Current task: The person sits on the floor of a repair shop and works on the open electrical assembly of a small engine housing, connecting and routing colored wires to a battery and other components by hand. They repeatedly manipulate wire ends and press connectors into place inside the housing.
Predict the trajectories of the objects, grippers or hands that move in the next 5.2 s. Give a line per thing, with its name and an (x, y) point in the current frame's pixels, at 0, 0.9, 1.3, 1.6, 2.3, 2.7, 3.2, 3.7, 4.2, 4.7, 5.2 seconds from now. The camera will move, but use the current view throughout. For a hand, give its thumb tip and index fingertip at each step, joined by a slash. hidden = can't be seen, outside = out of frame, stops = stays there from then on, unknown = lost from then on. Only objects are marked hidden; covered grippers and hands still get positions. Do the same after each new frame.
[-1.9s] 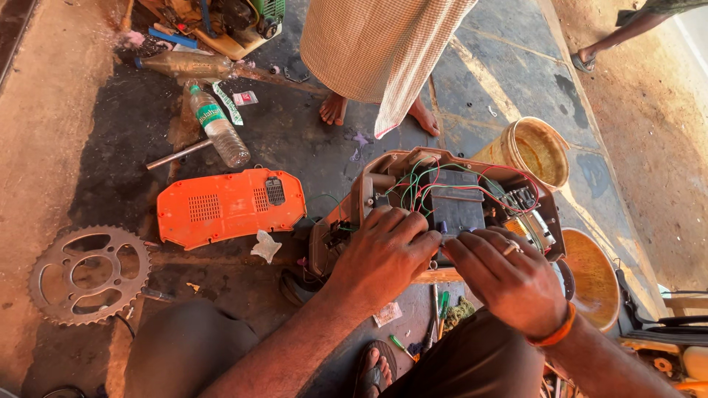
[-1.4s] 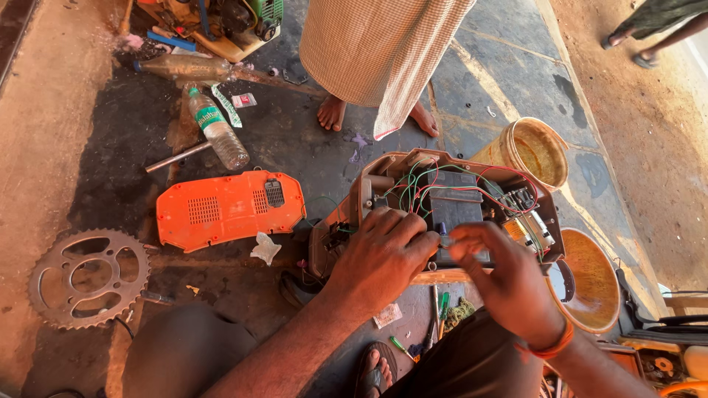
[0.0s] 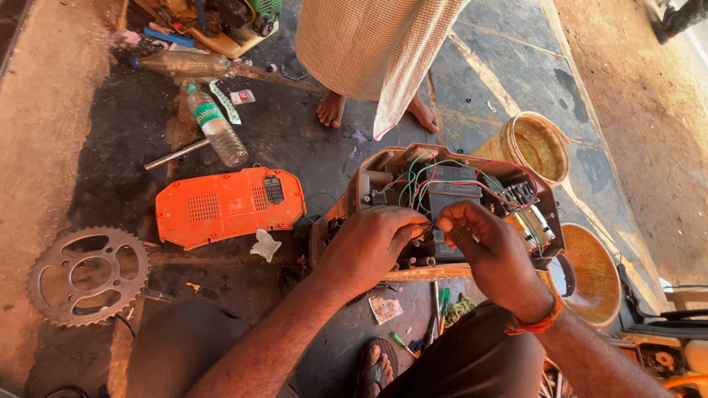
bundle of red and green wires: (418, 201) (413, 206) (412, 204) (410, 203) (398, 171) (398, 171) (398, 171) (398, 171) (398, 171) (390, 152) (388, 145)
left hand: (412, 232)/(421, 220) (417, 265)/(427, 246) (414, 268)/(422, 250) (408, 274)/(418, 252) (312, 164)/(309, 166) (304, 149)/(303, 151) (303, 176)/(288, 155) (275, 177)/(272, 171) (320, 218)/(313, 204) (293, 212)/(265, 194) (307, 219)/(304, 212)
right hand: (444, 230)/(440, 227) (443, 273)/(444, 255) (440, 278)/(435, 253) (427, 279)/(429, 266) (420, 285)/(426, 265) (484, 284)/(489, 283) (493, 275)/(500, 269) (411, 191)/(413, 172) (403, 196)/(410, 176) (402, 191)/(404, 174) (393, 188)/(392, 173)

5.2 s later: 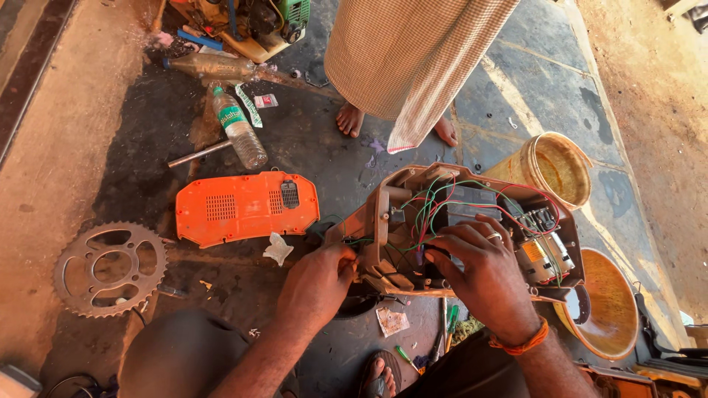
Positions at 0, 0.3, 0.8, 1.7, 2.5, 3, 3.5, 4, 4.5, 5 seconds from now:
bundle of red and green wires: (427, 216) (426, 213) (429, 208) (430, 203) (453, 200) (458, 207) stops
left hand: (353, 267)/(350, 260) (351, 263)/(352, 251) (354, 260)/(353, 250) (357, 255)/(354, 248) (453, 194)/(459, 182) (457, 219)/(459, 206) (456, 217)/(453, 208) stops
right hand: (431, 256)/(430, 243) (433, 257)/(431, 235) (435, 242)/(438, 225) (439, 232)/(442, 211) (462, 217)/(469, 200) (473, 220)/(472, 206) (472, 210)/(473, 233) (471, 212)/(469, 226) (473, 213)/(468, 231) (466, 217)/(466, 230)

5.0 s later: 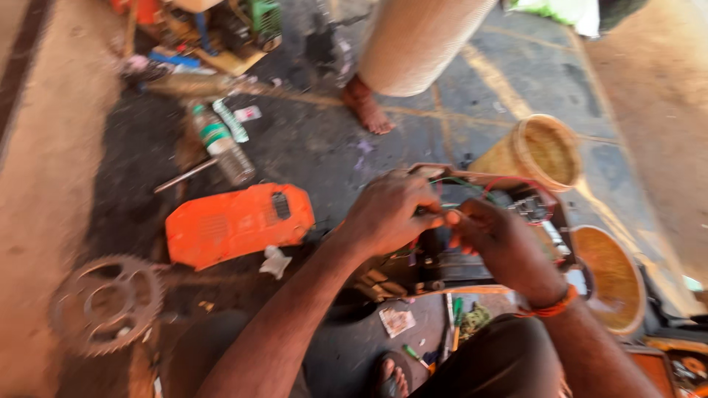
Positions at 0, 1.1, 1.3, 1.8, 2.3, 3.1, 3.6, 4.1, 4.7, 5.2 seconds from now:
bundle of red and green wires: (445, 206) (420, 206) (415, 204) (415, 193) (414, 189) (413, 191) (413, 196) (437, 196) (440, 192) (443, 191)
small black wired switch: hidden (334, 245) (334, 245) (330, 227) (326, 218) (310, 216) (293, 234) (302, 222) stops
left hand: (438, 225)/(434, 215) (321, 178)/(320, 181) (313, 236)/(317, 250) (326, 217)/(336, 225) (316, 207)/(324, 217) (307, 227)/(305, 210) (300, 223)/(256, 210) (431, 214)/(430, 209) stops
right hand: (451, 221)/(453, 233) (449, 210)/(456, 232) (450, 208)/(454, 225) (450, 208)/(453, 218) (450, 211)/(454, 221) (447, 212)/(451, 220) (444, 213)/(452, 227) (454, 207)/(449, 223) (457, 203)/(450, 223) (462, 207)/(456, 215)

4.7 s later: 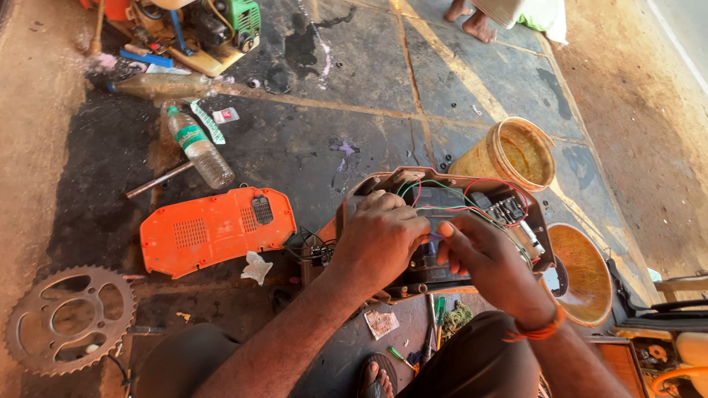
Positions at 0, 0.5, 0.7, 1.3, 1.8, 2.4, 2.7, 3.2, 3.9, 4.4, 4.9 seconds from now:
bundle of red and green wires: (429, 218) (432, 216) (434, 217) (432, 216) (422, 215) (417, 212) (418, 213) (412, 213) (423, 215) (420, 214) (418, 209)
left hand: (419, 235)/(420, 233) (422, 235)/(420, 235) (423, 235)/(421, 234) (429, 243)/(427, 235) (424, 230)/(423, 219) (415, 220)/(411, 213) (415, 220)/(415, 217) (406, 216)/(397, 212) (415, 239)/(426, 210) (411, 228)/(408, 219) (410, 222)/(405, 213)
right hand: (445, 228)/(438, 244) (449, 230)/(443, 236) (442, 242)/(445, 247) (445, 270)/(449, 262) (430, 262)/(432, 247) (412, 237)/(422, 216) (414, 232)/(418, 216) (428, 230)/(429, 216) (429, 232)/(426, 205) (423, 234)/(432, 212) (425, 250)/(424, 226)

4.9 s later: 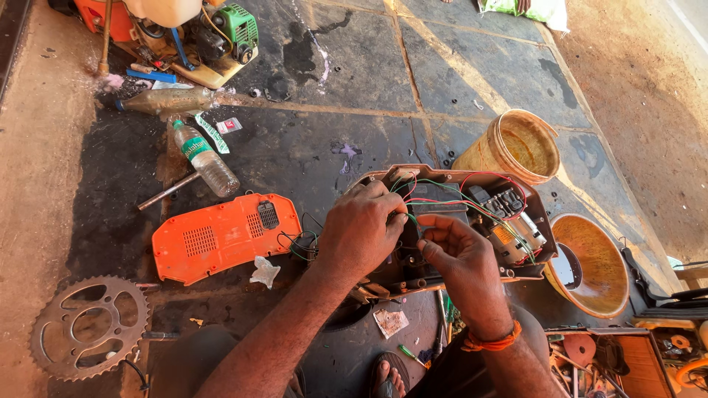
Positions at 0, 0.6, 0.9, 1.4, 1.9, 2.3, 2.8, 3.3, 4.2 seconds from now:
bundle of red and green wires: (412, 206) (412, 201) (415, 204) (414, 204) (413, 208) (410, 208) (405, 202) (396, 202) (389, 195)
left hand: (404, 219)/(398, 211) (403, 214)/(398, 209) (406, 220)/(400, 212) (405, 219)/(400, 212) (405, 218)/(400, 211) (406, 217)/(401, 212) (403, 218)/(399, 210) (350, 192)/(345, 182) (229, 294)/(236, 305)
right hand: (421, 246)/(420, 223) (426, 253)/(425, 247) (427, 253)/(428, 245) (447, 247)/(445, 236) (408, 245)/(407, 231) (405, 240)/(406, 228) (410, 219)/(412, 202) (418, 217)/(419, 208) (417, 201)/(419, 194)

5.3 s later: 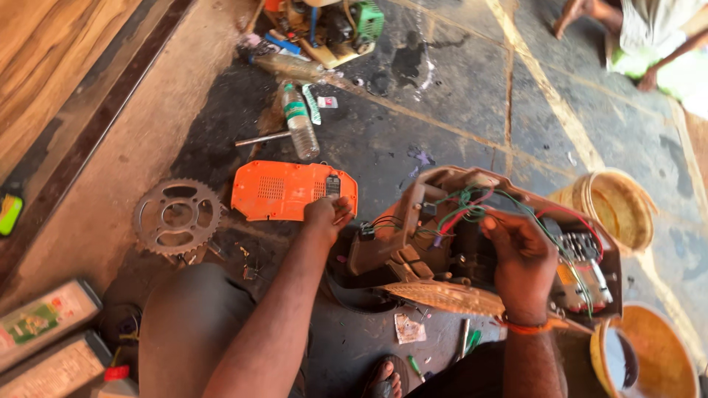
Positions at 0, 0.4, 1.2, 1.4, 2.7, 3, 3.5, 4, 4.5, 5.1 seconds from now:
bundle of red and green wires: (465, 208) (459, 207) (461, 206) (464, 207) (457, 199) (470, 196) (488, 204) (493, 206) (491, 211) (492, 215)
left hand: (335, 188)/(346, 191) (353, 202)/(359, 192) (379, 222)/(383, 225) (384, 221)/(386, 224) (400, 217)/(402, 227) (400, 193)/(394, 190) (469, 225)/(480, 217) (485, 227)/(487, 221) (478, 225)/(485, 219) (483, 236)/(486, 228)
right hand: (488, 224)/(491, 214) (479, 224)/(481, 214) (465, 230)/(467, 214) (462, 242)/(457, 224) (438, 247)/(438, 235) (468, 240)/(466, 226) (480, 244)/(479, 223) (510, 259)/(509, 236) (510, 250)/(505, 240) (503, 247)/(497, 245)

